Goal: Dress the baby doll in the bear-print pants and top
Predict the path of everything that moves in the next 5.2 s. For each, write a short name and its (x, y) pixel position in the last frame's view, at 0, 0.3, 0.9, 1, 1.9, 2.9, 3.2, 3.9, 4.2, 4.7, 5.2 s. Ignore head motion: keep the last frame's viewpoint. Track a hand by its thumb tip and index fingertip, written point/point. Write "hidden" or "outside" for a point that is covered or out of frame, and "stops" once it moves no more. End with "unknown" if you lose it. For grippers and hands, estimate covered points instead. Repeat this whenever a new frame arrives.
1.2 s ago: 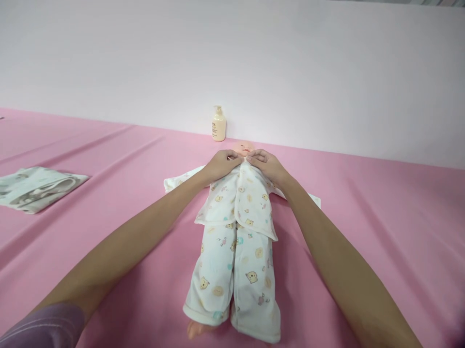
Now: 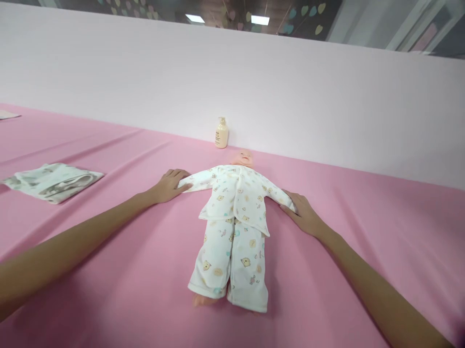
left hand: (191, 183)/(191, 178) (190, 183)/(187, 180) (176, 176)/(173, 179) (174, 175)/(171, 176) (204, 207)/(203, 214) (208, 187)/(205, 189) (244, 167)/(237, 172) (243, 170)/(239, 172) (242, 168)/(237, 170) (220, 205)/(228, 195) (187, 284)/(192, 270)
right hand: (283, 204)/(279, 191) (290, 205)/(287, 191) (302, 204)/(300, 201) (305, 205)/(303, 202) (263, 227)/(270, 235) (273, 213)/(271, 211) (251, 169)/(249, 166) (244, 171)/(245, 168) (244, 170)/(245, 168) (255, 229)/(249, 206) (244, 313)/(241, 291)

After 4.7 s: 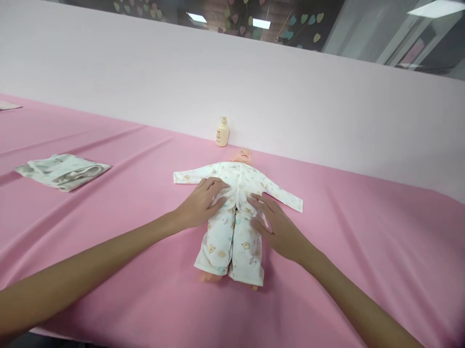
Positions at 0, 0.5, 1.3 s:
left hand: (223, 196)/(230, 188) (193, 263)/(197, 251) (198, 256)/(184, 259)
right hand: (254, 217)/(248, 198) (243, 284)/(241, 266) (229, 269)/(231, 273)

